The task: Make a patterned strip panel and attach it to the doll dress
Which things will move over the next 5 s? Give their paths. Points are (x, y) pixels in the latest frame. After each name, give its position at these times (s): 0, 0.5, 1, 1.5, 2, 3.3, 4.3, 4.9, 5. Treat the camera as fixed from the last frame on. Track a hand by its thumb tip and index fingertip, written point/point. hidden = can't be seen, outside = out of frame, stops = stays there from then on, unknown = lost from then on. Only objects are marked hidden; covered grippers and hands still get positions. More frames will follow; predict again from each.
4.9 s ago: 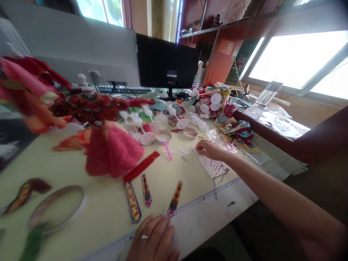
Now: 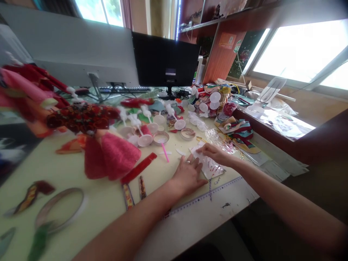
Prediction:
thin silver rhinestone strip: hidden hidden hidden hidden hidden (204, 158) (173, 196) (167, 208) (166, 210)
left hand: (208, 180)/(203, 164) (208, 180)/(201, 165) (208, 180)/(201, 167) (208, 181)/(201, 166) (208, 180)/(201, 165) (200, 168)/(201, 165) (158, 240)/(165, 229) (168, 218)/(167, 205) (168, 217)/(170, 208)
right hand: (201, 151)/(202, 153) (204, 153)/(202, 154) (208, 155)/(206, 158) (208, 157)/(207, 160) (208, 159)/(208, 162) (216, 164)/(217, 167) (178, 194)/(178, 199) (175, 209)/(175, 214) (174, 211)/(175, 216)

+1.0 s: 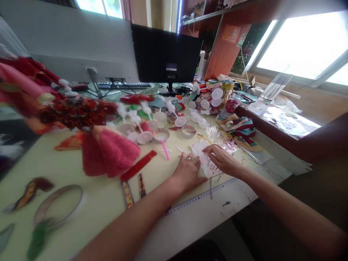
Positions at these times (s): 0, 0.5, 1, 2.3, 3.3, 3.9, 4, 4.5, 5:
thin silver rhinestone strip: hidden hidden hidden (205, 156) (173, 194) (166, 207) (165, 208) (167, 208) (163, 205)
left hand: (208, 179)/(201, 164) (208, 179)/(201, 164) (208, 178)/(201, 163) (201, 166)/(202, 163) (158, 237)/(164, 227) (167, 216)/(167, 203) (168, 216)/(169, 206) (166, 212)/(167, 221) (157, 219)/(161, 206)
right hand: (209, 153)/(207, 155) (209, 155)/(208, 158) (209, 157)/(208, 160) (218, 162)/(218, 166) (178, 192)/(178, 198) (174, 207)/(175, 213) (173, 209)/(174, 215) (171, 207)/(168, 205) (171, 203)/(170, 207)

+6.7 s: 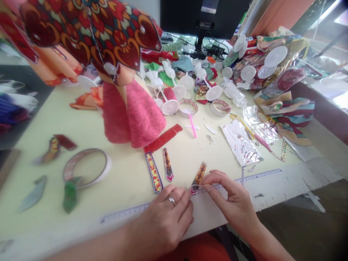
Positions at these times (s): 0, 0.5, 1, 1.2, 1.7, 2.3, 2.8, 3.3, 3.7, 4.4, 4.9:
thin silver rhinestone strip: (197, 186) (197, 186) (197, 182) (197, 180) (196, 178) stops
left hand: (190, 216)/(194, 205) (193, 214)/(195, 201) (196, 217)/(197, 199) (195, 217)/(197, 200) (196, 219)/(197, 200) (197, 219)/(197, 200) (197, 219)/(197, 200) (196, 218)/(197, 199) stops
right hand: (207, 184)/(205, 189) (206, 184)/(204, 188) (206, 179)/(204, 182) (206, 174)/(203, 177) (204, 170)/(202, 174) (204, 170)/(201, 172) (204, 169)/(201, 173) (204, 170)/(203, 171) (204, 170)/(201, 170) (206, 169)/(203, 172) (205, 167)/(204, 171)

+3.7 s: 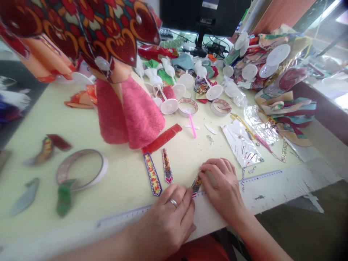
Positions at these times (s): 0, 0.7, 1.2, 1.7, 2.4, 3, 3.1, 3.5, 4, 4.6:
left hand: (194, 221)/(196, 202) (195, 221)/(196, 202) (194, 221)/(196, 202) (194, 221)/(196, 202) (194, 220)/(196, 202) (199, 220)/(201, 201) (200, 219)/(201, 199) (195, 217)/(199, 196) (192, 215)/(199, 208) (133, 190)/(137, 195)
right hand: (204, 171)/(201, 172) (206, 170)/(203, 174) (205, 169)/(204, 173) (209, 171)/(204, 169) (207, 185)/(197, 179) (206, 191)/(197, 182) (205, 189)/(196, 180) (210, 188)/(201, 176) (252, 251)/(243, 253) (219, 243)/(210, 231)

